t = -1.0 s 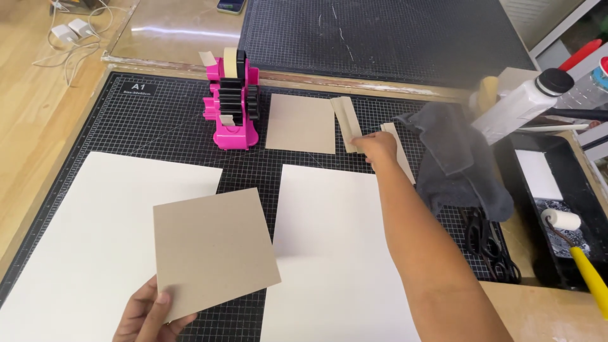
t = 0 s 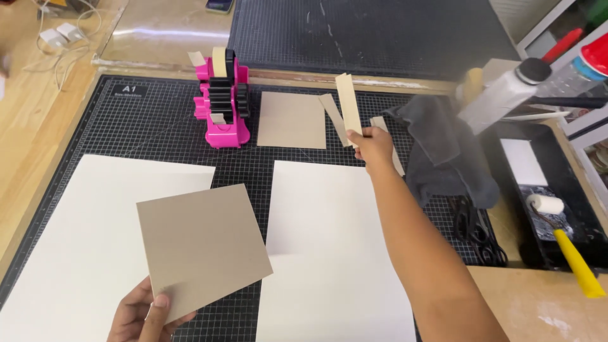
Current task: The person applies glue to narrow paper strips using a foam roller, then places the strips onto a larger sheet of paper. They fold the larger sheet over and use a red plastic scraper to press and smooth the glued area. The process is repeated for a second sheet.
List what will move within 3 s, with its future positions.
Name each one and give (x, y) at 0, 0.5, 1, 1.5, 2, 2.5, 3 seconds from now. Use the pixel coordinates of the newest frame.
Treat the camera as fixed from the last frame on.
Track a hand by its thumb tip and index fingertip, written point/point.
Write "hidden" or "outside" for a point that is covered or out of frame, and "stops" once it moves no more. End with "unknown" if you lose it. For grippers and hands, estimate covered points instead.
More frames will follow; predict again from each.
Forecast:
square beige cardboard sheet: (202, 249) (352, 299) outside outside outside outside outside
bunch of narrow beige cardboard strips: (349, 108) (482, 306) outside outside outside outside outside
left hand: (165, 298)/(162, 281) (301, 340)/(290, 306) outside outside outside outside outside
right hand: (349, 132)/(354, 137) outside outside outside outside outside outside

